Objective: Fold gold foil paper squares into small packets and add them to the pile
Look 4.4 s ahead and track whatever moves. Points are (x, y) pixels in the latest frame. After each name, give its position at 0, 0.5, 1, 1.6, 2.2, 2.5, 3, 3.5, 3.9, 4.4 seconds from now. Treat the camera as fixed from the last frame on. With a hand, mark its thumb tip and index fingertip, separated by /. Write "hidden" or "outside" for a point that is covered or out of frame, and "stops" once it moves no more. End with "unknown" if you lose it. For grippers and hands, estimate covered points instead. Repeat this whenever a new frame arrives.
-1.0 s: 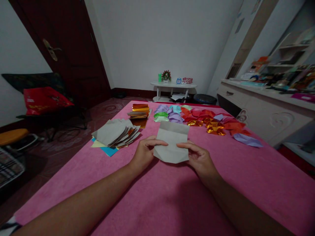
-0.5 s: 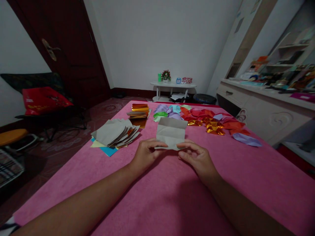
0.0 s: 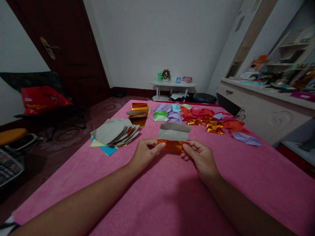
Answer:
gold foil paper square with grey back: (173, 139) (172, 144) (173, 144) (172, 145) (169, 143) (172, 149) (173, 151) (178, 142) (175, 147) (170, 150)
left hand: (166, 143)/(162, 153) (162, 152)/(161, 142) (169, 161)/(178, 161) (166, 159)/(161, 156) (171, 154)/(170, 153) (169, 154)/(168, 154) (162, 139)/(159, 151) (169, 145)/(167, 152) (169, 143)/(170, 144) (166, 145)/(155, 127)
right hand: (183, 145)/(183, 148) (182, 150)/(182, 145) (172, 165)/(166, 145) (182, 158)/(182, 150) (178, 153)/(171, 153) (176, 152)/(173, 154) (186, 143)/(186, 147) (193, 138)/(194, 135) (187, 143)/(189, 138) (178, 151)/(178, 143)

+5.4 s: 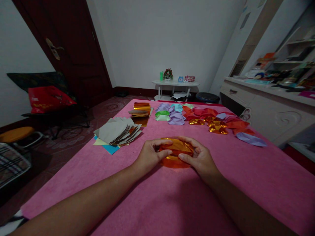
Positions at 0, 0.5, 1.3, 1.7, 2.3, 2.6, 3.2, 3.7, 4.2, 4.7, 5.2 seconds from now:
gold foil paper square with grey back: (176, 152) (175, 146) (177, 147) (177, 152) (180, 158) (180, 157) (179, 158) (174, 151) (174, 152) (175, 158) (173, 145)
left hand: (174, 152)/(173, 143) (171, 147)/(171, 145) (171, 149)/(173, 150) (172, 150)/(173, 152) (170, 148)/(171, 151) (171, 148)/(165, 149) (168, 146)/(168, 151) (169, 147)/(169, 148) (165, 146)/(166, 148) (175, 155)/(172, 154) (163, 145)/(163, 145)
right hand: (179, 155)/(179, 138) (181, 150)/(180, 146) (184, 148)/(187, 134) (183, 150)/(183, 150) (188, 145)/(187, 147) (187, 146)/(187, 148) (187, 145)/(191, 153) (184, 148)/(183, 149) (184, 149)/(183, 152) (180, 154)/(177, 158) (190, 151)/(185, 153)

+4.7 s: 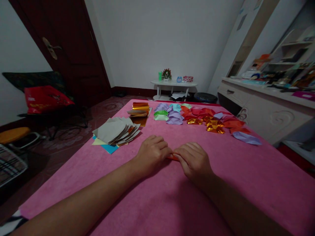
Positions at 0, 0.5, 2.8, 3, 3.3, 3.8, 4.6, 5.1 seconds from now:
gold foil paper square with grey back: (173, 157) (172, 145) (173, 151) (173, 151) (173, 151) (172, 146) (171, 147) (170, 151)
left hand: (173, 154)/(170, 153) (161, 144)/(162, 144) (170, 162)/(172, 161) (170, 162)/(173, 161) (169, 162)/(172, 161) (169, 162)/(174, 162) (175, 164)/(176, 163) (168, 169)/(173, 166)
right hand: (178, 153)/(175, 157) (188, 150)/(183, 152) unknown

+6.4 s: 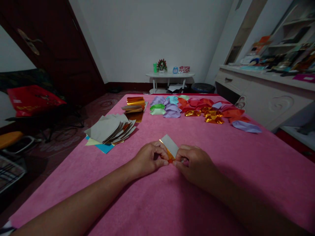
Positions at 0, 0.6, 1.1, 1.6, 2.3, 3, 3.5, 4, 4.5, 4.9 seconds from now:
left hand: (170, 163)/(169, 164) (168, 158)/(167, 162) (168, 157)/(166, 162) (172, 164)/(173, 164) (160, 156)/(166, 160) (168, 158)/(166, 160) (167, 163)/(170, 165) (167, 165)/(172, 167) (169, 162)/(171, 164) (167, 159)/(164, 163)
right hand: (180, 161)/(182, 165) (181, 158)/(184, 164) (183, 144)/(187, 151) (186, 149)/(183, 145) (183, 160)/(173, 161) (184, 165)/(176, 170) (184, 166)/(177, 167) (187, 171)/(178, 170) (186, 174)/(178, 172) (187, 174)/(178, 170)

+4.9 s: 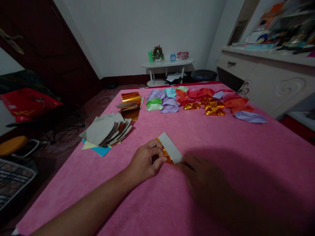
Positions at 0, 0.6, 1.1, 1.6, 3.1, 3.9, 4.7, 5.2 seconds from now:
gold foil paper square with grey back: (167, 148) (168, 148) (168, 148) (168, 148) (169, 143) (168, 142) (169, 145) (181, 150)
left hand: (165, 159)/(162, 163) (163, 159)/(161, 164) (165, 159)/(162, 162) (162, 158)/(163, 157) (169, 164)/(174, 162) (170, 165)/(175, 164) (171, 166)/(172, 163) (169, 156)/(168, 159)
right hand: (186, 172)/(177, 169) (185, 169)/(177, 167) (185, 171)/(176, 167) (183, 171)/(173, 167) (177, 149)/(175, 153) (175, 148)/(177, 152) (163, 133)/(163, 128) (184, 138)/(184, 139)

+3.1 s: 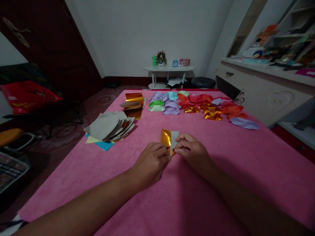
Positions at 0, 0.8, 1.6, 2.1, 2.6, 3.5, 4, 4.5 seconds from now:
gold foil paper square with grey back: (170, 142) (169, 141) (170, 144) (181, 149) (182, 151) (178, 142) (183, 136) (176, 150)
left hand: (170, 160)/(174, 159) (171, 161)/(175, 161) (172, 162)/(172, 160) (170, 154)/(169, 156) (171, 152)/(169, 151) (167, 143)/(163, 147) (170, 142)/(165, 146) (166, 146)/(161, 151)
right hand: (177, 148)/(175, 151) (175, 147)/(177, 150) (164, 132)/(164, 128) (184, 138)/(184, 139) (190, 141)/(193, 141) (176, 143)/(181, 136) (173, 142)/(174, 152) (180, 140)/(178, 141)

